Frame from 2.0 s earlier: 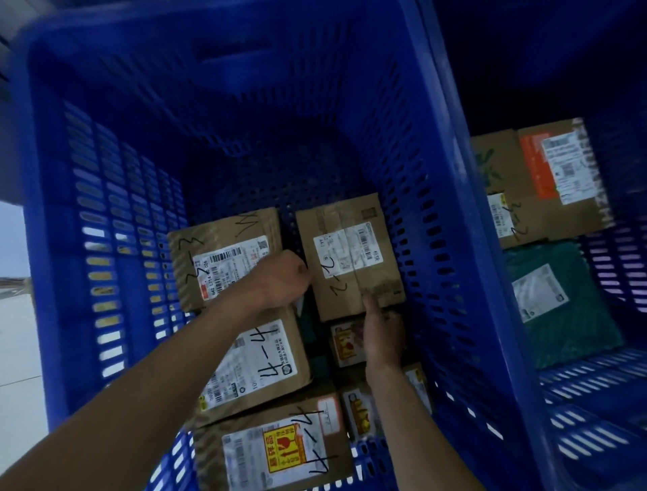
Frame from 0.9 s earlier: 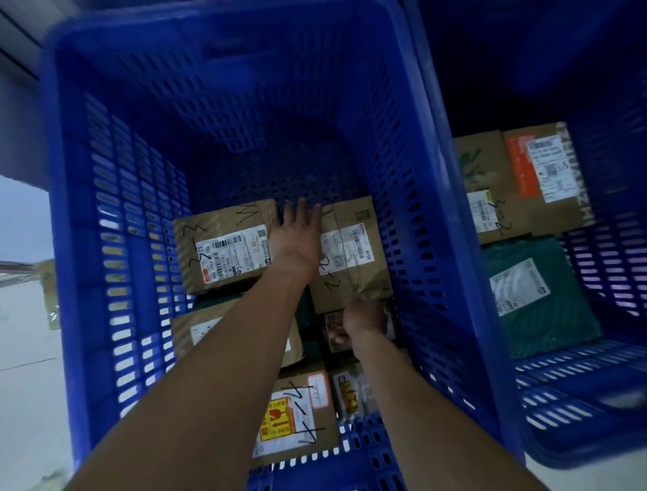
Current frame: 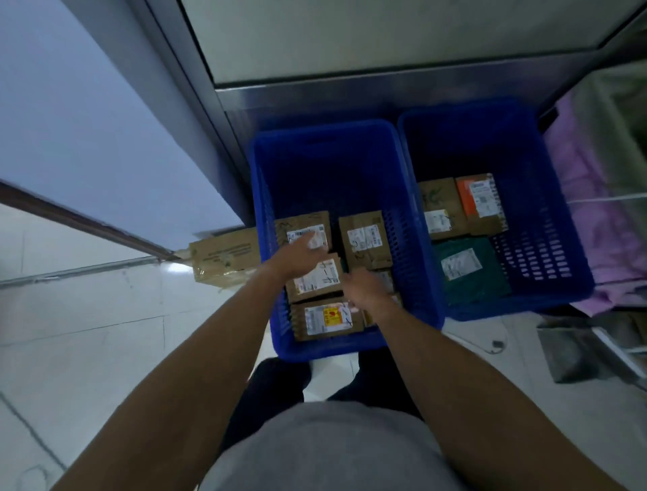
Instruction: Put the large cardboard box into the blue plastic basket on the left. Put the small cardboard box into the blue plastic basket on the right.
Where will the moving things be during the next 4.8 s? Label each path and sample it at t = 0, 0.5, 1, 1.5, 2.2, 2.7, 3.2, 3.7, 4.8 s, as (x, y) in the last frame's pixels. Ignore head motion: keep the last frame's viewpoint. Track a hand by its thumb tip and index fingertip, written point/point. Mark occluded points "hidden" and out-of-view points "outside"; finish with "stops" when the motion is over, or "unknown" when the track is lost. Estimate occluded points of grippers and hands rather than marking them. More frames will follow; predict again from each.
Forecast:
small cardboard box with white label: hidden hidden (270, 281) (270, 281) (270, 281) (268, 278) (261, 294) (228, 311) (285, 337)
left hand: (329, 247)/(314, 230) (306, 251)/(290, 240) (202, 310)/(193, 303) (164, 319)/(161, 312) (234, 303)/(240, 300) (258, 286)/(263, 286) (253, 288)/(258, 290) (223, 302)/(227, 312) (244, 361)/(250, 363)
right hand: (342, 272)/(344, 291) (323, 297)/(335, 317) (298, 315)/(304, 312) (231, 316)/(238, 325) (249, 298)/(262, 290) (268, 285)/(277, 282) (264, 291)/(272, 293) (222, 311)/(228, 310) (279, 373)/(284, 370)

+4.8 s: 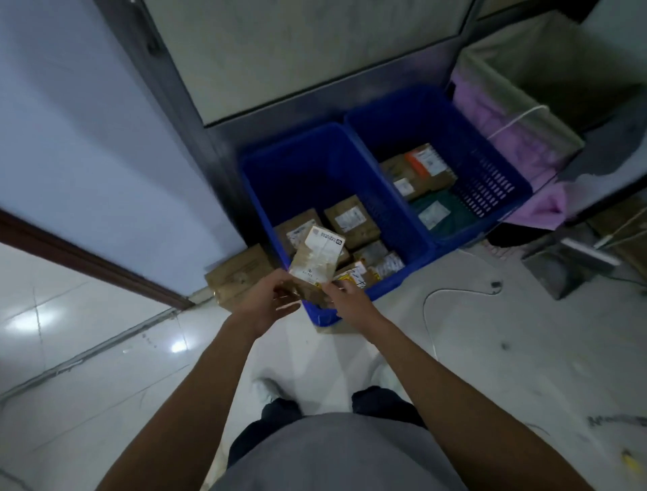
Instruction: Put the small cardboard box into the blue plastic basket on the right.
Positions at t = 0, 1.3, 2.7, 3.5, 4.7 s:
small cardboard box with white label: (316, 258) (486, 171) (461, 174) (449, 194) (470, 191)
left hand: (294, 280)/(298, 284) (467, 163)/(461, 168) (467, 172)/(461, 179) (450, 193)/(438, 200) (466, 194)/(462, 199)
right hand: (321, 281)/(324, 287) (527, 172)/(523, 183) (473, 175)/(470, 184) (461, 216)/(461, 223) (477, 196)/(477, 192)

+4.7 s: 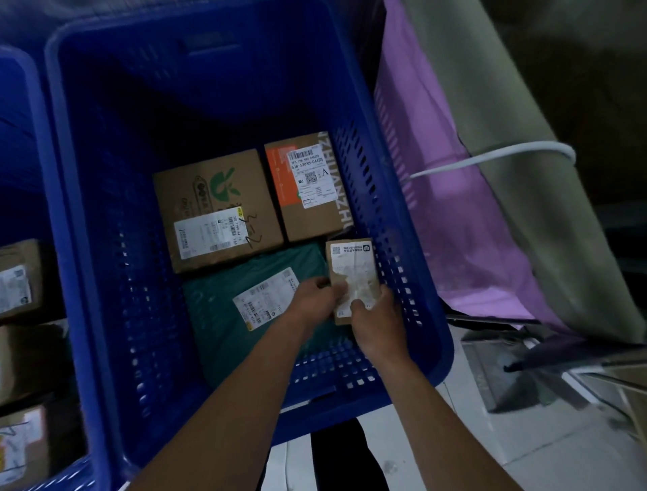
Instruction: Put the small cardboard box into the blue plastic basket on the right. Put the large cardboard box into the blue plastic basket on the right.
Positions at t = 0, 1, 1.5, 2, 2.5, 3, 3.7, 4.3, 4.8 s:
small cardboard box with white label: (354, 278) (65, 286) outside (58, 381) (93, 369) (113, 356) (123, 353) stops
left hand: (345, 284)/(341, 284) (23, 313)/(51, 300) outside (5, 384)/(12, 365) (61, 380)/(62, 353) (84, 380)/(89, 356) outside outside outside
right hand: (358, 300)/(372, 281) (27, 305)/(99, 285) outside (38, 373)/(69, 334) (105, 364)/(100, 322) (119, 361)/(121, 322) (13, 480)/(47, 425) outside outside

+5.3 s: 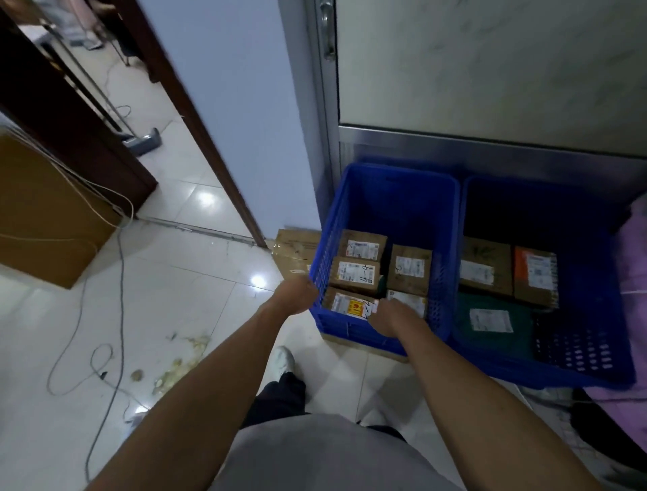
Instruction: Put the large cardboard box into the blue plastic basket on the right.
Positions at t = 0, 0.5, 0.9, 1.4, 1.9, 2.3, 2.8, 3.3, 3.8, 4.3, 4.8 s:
large cardboard box marked 2-4: (296, 252) (296, 252) (296, 252) (296, 252) (301, 249) (296, 251) (269, 227) (260, 164) (295, 116) (400, 45) (501, 90)
left hand: (313, 291)/(311, 299) (260, 257)/(261, 265) (245, 238)/(249, 243) (274, 253)/(267, 251) (278, 249)/(280, 251) (273, 246)/(272, 252) (244, 227)/(243, 233) (218, 154)/(222, 165) (251, 39)/(245, 60) outside outside/(433, 15)
right hand: (371, 311)/(379, 310) (304, 261)/(309, 263) (282, 242)/(294, 242) (305, 256)/(316, 252) (317, 248)/(328, 255) (313, 241)/(325, 253) (286, 214)/(294, 226) (285, 127)/(299, 142) (344, 50)/(359, 82) outside outside

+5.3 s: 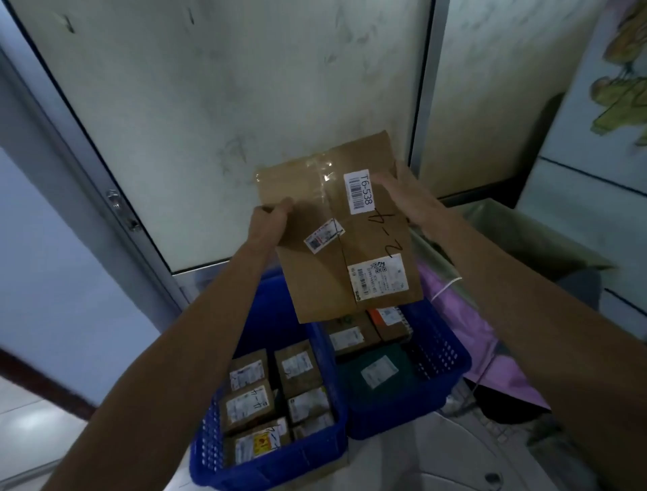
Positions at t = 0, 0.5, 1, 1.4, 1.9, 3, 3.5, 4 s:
large cardboard box marked 2-4: (339, 229) (366, 249) (367, 263) (378, 294) (382, 325) (387, 346) stops
left hand: (293, 201)/(283, 208) (330, 223)/(319, 230) (348, 236)/(338, 236) (362, 269)/(352, 267) (378, 301)/(372, 299) (359, 354)/(336, 340) (367, 373)/(349, 380) (369, 376)/(348, 384)
right hand: (364, 173)/(367, 174) (400, 221)/(401, 226) (396, 257)/(404, 258) (399, 295)/(420, 308) (406, 336)/(407, 346) (415, 340)/(426, 330) (410, 335)/(420, 339) (404, 338)/(423, 333)

